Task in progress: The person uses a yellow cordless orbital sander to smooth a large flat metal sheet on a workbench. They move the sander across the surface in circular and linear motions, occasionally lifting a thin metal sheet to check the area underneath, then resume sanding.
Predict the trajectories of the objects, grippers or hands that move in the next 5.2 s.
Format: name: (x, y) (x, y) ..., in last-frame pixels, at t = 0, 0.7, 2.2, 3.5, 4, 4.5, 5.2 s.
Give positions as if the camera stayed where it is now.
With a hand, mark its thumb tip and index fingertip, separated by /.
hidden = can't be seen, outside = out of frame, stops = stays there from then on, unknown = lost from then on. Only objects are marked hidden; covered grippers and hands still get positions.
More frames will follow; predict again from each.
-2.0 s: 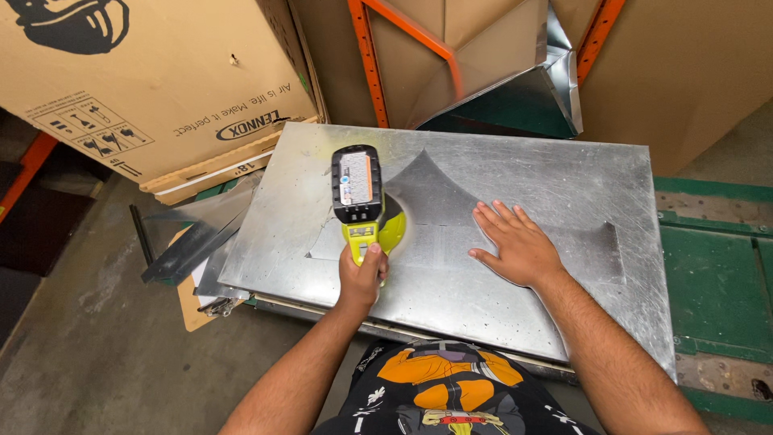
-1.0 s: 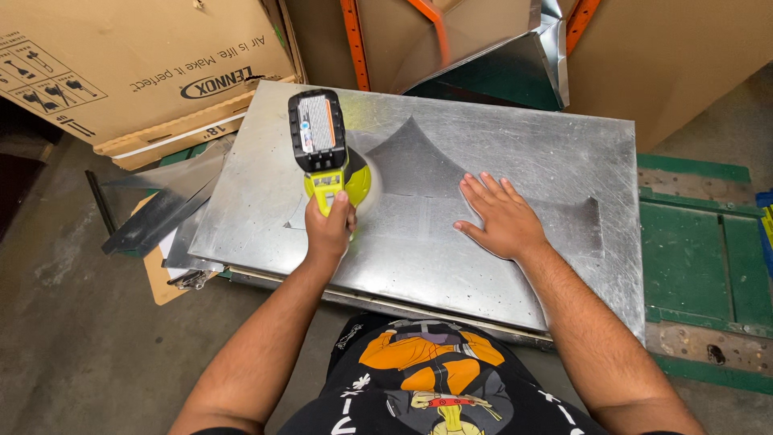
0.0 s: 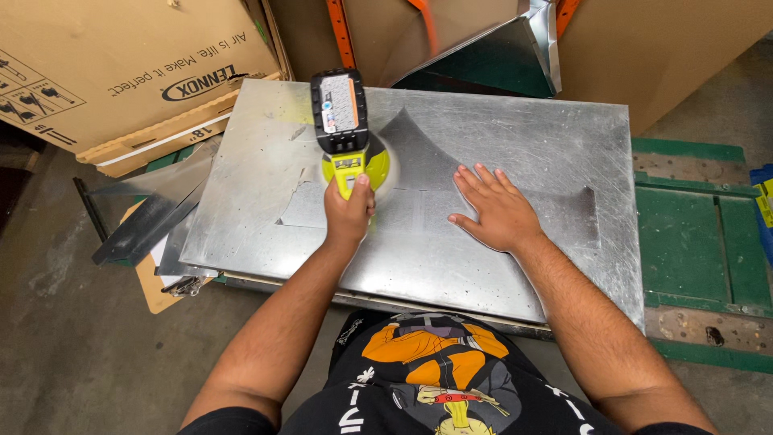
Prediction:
yellow cordless orbital sander: (348, 140) (379, 159) (356, 134) (329, 152) (354, 184) (343, 136) (369, 168)
left hand: (362, 176)/(365, 187) (394, 203)/(394, 210) (370, 168)/(372, 180) (346, 186)/(350, 199) (367, 224)/(369, 238) (357, 171)/(359, 184) (379, 209)/(380, 220)

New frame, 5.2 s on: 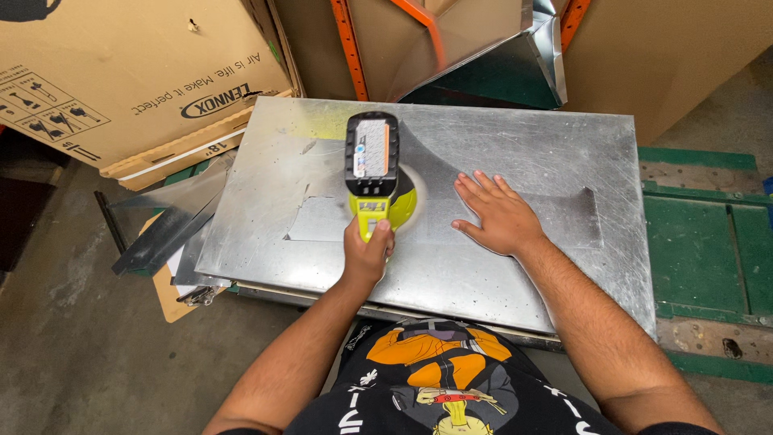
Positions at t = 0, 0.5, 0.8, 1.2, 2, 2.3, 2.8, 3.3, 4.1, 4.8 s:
yellow cordless orbital sander: (377, 180) (342, 154) (326, 191) (366, 182) (329, 201) (354, 189) (317, 183) (335, 190) (332, 220) (308, 190)
left hand: (387, 219)/(388, 230) (353, 185)/(356, 197) (339, 227)/(346, 243) (378, 218)/(380, 231) (341, 238)/(349, 256) (367, 225)/(370, 239) (337, 216)/(343, 227) (353, 223)/(358, 235) (347, 253)/(357, 274) (323, 218)/(331, 234)

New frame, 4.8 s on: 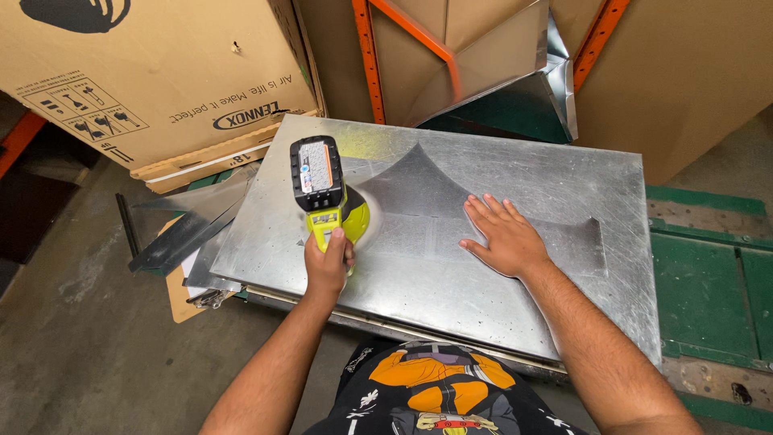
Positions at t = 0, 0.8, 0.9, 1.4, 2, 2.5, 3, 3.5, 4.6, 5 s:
yellow cordless orbital sander: (327, 199) (345, 189) (334, 190) (323, 230) (349, 170) (346, 212) (368, 158) (371, 207) (388, 181) (392, 204)
left hand: (339, 226)/(345, 243) (358, 219)/(361, 233) (348, 219)/(353, 233) (335, 263)/(342, 279) (361, 195)/(364, 210) (356, 243)/(361, 259) (375, 184)/(379, 204) (379, 244)/(380, 259) (394, 214)/(397, 228) (399, 239)/(400, 254)

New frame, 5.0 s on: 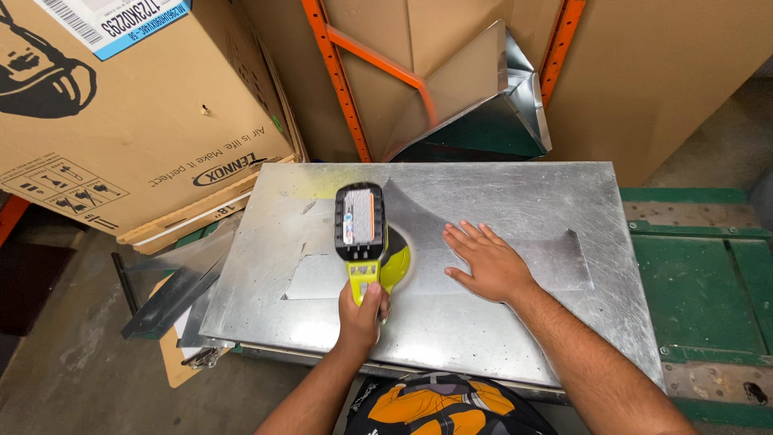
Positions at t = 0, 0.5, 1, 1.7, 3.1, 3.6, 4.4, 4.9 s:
yellow cordless orbital sander: (367, 245) (362, 176) (351, 231) (388, 210) (411, 204) (388, 236) (406, 210) (382, 233)
left hand: (378, 280)/(382, 295) (372, 198)/(377, 212) (363, 263)/(371, 280) (398, 239)/(402, 254) (421, 235)/(422, 249) (394, 272)/(397, 284) (400, 233)/(415, 257) (377, 263)/(395, 282)
right hand: (445, 271)/(444, 236) (444, 270)/(445, 236) (443, 269)/(445, 236) (480, 238)/(479, 205) (529, 222)/(513, 195) stops

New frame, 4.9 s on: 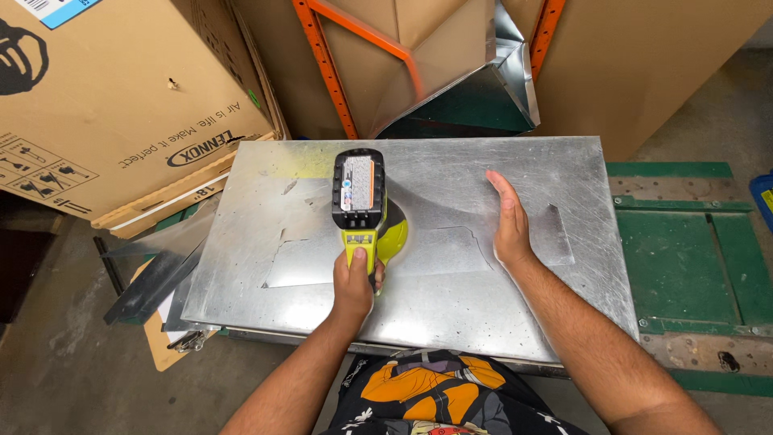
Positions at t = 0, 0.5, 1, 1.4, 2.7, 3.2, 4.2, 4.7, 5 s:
yellow cordless orbital sander: (365, 215) (396, 217) (381, 208) (372, 206) (221, 173) stops
thin pointed metal sheet cutout: (417, 230) (417, 230) (417, 230) (417, 230) (417, 230) (417, 230) (415, 233) (465, 228) (463, 231)
left hand: (360, 246)/(379, 264) (390, 249)/(405, 270) (380, 245)/(391, 250) (369, 244)/(381, 245) (209, 188)/(231, 202) (179, 231)/(166, 214) (339, 274)/(328, 237) (288, 263)/(262, 221) (310, 260)/(310, 249)
right hand: (510, 200)/(494, 175) (507, 201)/(490, 176) (506, 200)/(489, 177) (503, 202)/(487, 178) (465, 213)/(475, 183) (566, 203)/(594, 196) (567, 223)/(572, 191) (641, 263)/(667, 257) (639, 278)/(654, 273)

